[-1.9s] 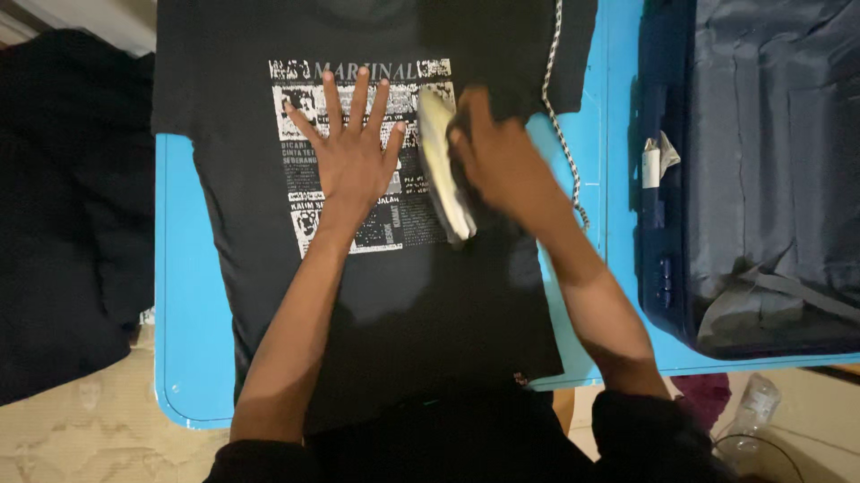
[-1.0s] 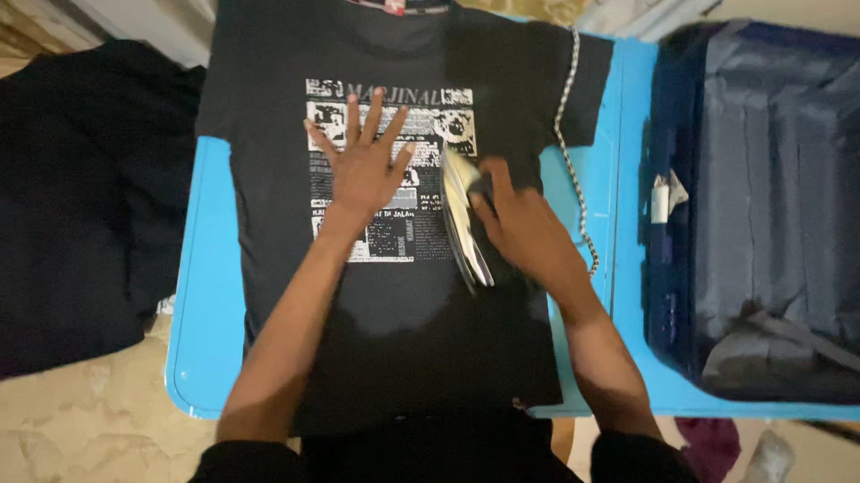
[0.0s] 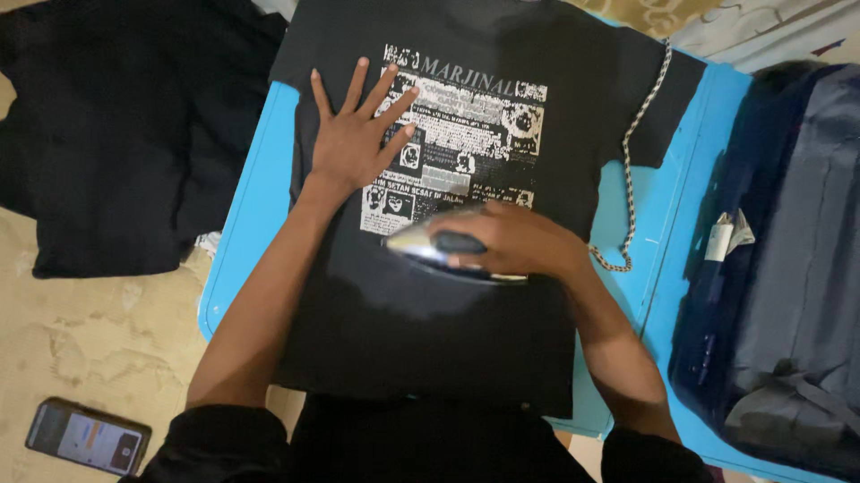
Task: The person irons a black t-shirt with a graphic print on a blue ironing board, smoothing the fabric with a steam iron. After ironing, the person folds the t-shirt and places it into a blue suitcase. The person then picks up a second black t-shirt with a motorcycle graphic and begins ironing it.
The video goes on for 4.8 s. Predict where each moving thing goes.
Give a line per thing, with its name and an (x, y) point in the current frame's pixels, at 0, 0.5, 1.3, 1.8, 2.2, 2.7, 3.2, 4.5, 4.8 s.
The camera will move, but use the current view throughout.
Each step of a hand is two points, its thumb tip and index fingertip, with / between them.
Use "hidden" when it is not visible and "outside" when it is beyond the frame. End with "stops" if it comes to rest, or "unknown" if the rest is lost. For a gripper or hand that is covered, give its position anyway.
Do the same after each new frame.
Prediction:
black and cream electric iron: (460, 248) (460, 282) (418, 257) (413, 277) (407, 329) (388, 316) (390, 255) (369, 297) (388, 274)
left hand: (410, 130)/(415, 90) (409, 129)/(412, 90) (408, 127)/(410, 89) (410, 126)/(412, 87) (410, 126)/(411, 87) (407, 127)/(410, 88) (386, 142)/(401, 107) (381, 140)/(390, 104) (376, 127)/(394, 92)
right hand: (452, 266)/(432, 235) (448, 296)/(425, 271) (403, 270)/(390, 239) (393, 299)/(368, 266) (398, 361)/(375, 326) (375, 352)/(347, 312) (372, 266)/(362, 233) (356, 335)/(332, 299) (369, 297)/(349, 261)

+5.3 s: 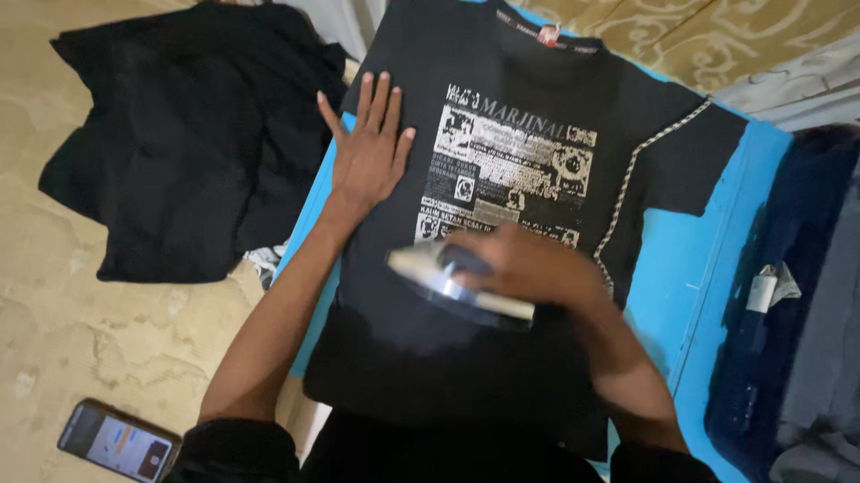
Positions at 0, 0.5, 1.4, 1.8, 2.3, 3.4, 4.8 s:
black and cream electric iron: (466, 278) (480, 95) (469, 77) (540, 133) (689, 318) (726, 318) (726, 318)
left hand: (409, 130)/(393, 90) (404, 133)/(387, 90) (406, 136)/(388, 92) (402, 134)/(383, 91) (401, 141)/(383, 97) (632, 204)/(642, 162) (629, 163)/(622, 120)
right hand: (458, 277)/(447, 252) (462, 71)/(478, 54) (446, 39)/(472, 0) (523, 101)/(554, 60) (693, 288)/(723, 258) (686, 201)/(702, 182) (679, 151)/(708, 114)

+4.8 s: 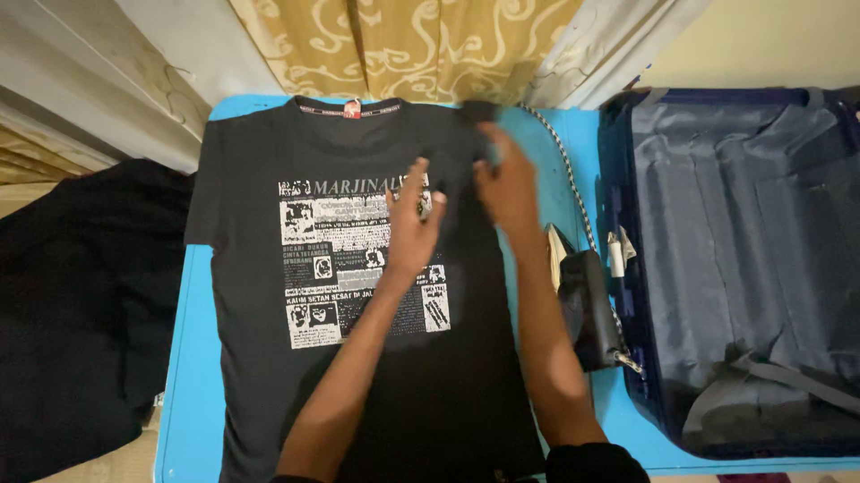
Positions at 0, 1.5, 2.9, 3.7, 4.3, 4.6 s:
black t-shirt with white newspaper-style print: (370, 288) (373, 279) (374, 273) (371, 294) (371, 343) (372, 346)
left hand: (443, 193)/(423, 160) (160, 226)/(183, 258) (241, 130)/(225, 105) (224, 170)/(219, 160) (224, 318)/(232, 308) (235, 333)/(234, 308)
right hand: (481, 167)/(487, 131) (212, 171)/(207, 150) (364, 111)/(364, 89) (435, 156)/(445, 137) (457, 278)/(447, 262) (445, 315)/(437, 282)

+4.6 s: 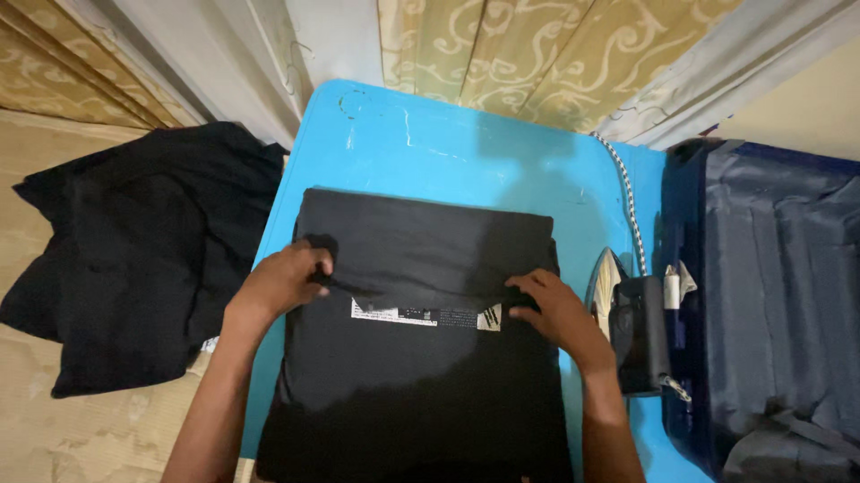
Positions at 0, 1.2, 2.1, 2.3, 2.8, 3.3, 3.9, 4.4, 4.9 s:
black t-shirt with white newspaper-style print: (419, 335) (441, 314) (438, 317) (437, 315) (437, 260) (438, 283) (443, 274) (447, 283) (442, 296)
left hand: (323, 290)/(327, 268) (320, 260)/(340, 243) (388, 237)/(382, 209) (376, 238)/(368, 220) (366, 195)/(350, 180) (328, 312)/(337, 293) (326, 278)/(337, 261) (355, 236)/(377, 205) (389, 301)/(419, 287)
right hand: (512, 310)/(509, 280) (575, 279)/(573, 261) (508, 267)/(518, 236) (512, 265)/(526, 234) (544, 234)/(558, 216) (528, 344)/(530, 326) (529, 338)/(526, 321) (515, 367)/(495, 353) (536, 361)/(489, 339)

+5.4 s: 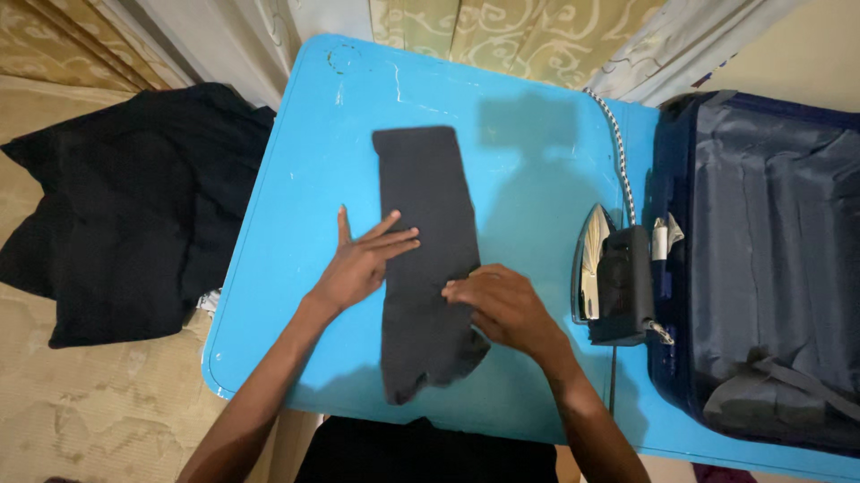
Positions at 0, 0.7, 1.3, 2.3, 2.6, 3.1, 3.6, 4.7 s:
black t-shirt with white newspaper-style print: (430, 262) (512, 170) (452, 254) (447, 246) (443, 244) (446, 247) (465, 243) (475, 248)
left hand: (374, 267)/(413, 248) (438, 272)/(439, 252) (432, 254)/(432, 241) (425, 268)/(425, 232) (429, 263)/(417, 229) (401, 288)/(406, 243) (398, 295)/(447, 291) (444, 305)/(422, 238)
right hand: (467, 311)/(451, 297) (592, 123)/(576, 146) (513, 167)/(529, 120) (466, 130)/(472, 108) (467, 127)/(470, 99) (484, 165)/(467, 136) (481, 352)/(453, 316) (504, 297)/(522, 252)

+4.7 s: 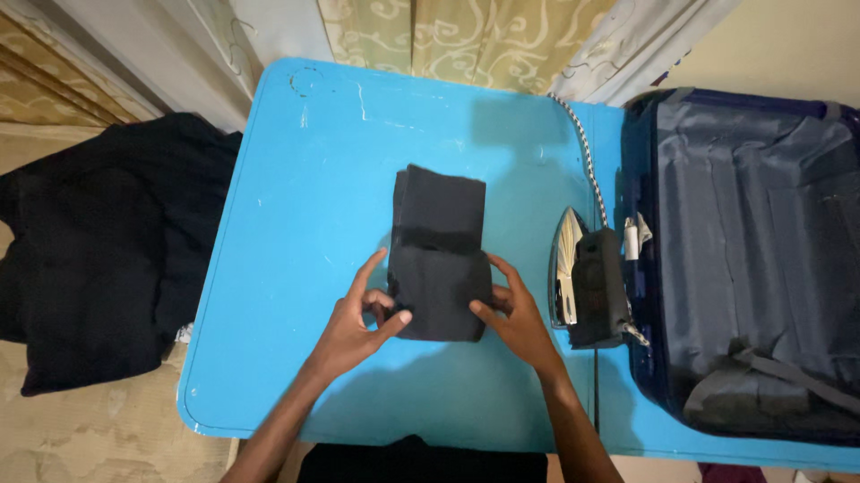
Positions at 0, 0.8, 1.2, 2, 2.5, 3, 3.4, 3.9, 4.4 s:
black t-shirt with white newspaper-style print: (438, 258) (436, 256) (432, 254) (436, 250) (436, 254) (446, 214) (455, 207) (454, 214) (477, 232)
left hand: (408, 319)/(383, 251) (418, 322)/(422, 280) (421, 327)/(413, 250) (414, 279)/(397, 230) (369, 287)/(416, 273) (403, 214)/(400, 191) (437, 208)/(411, 202) (411, 201)/(405, 209) (445, 209)/(434, 211)
right hand: (471, 305)/(488, 256) (469, 341)/(481, 294) (460, 334)/(466, 310) (469, 281)/(476, 245) (487, 307)/(453, 291) (487, 239)/(492, 228) (478, 218)/(492, 230) (496, 226)/(494, 237) (499, 266)/(519, 258)

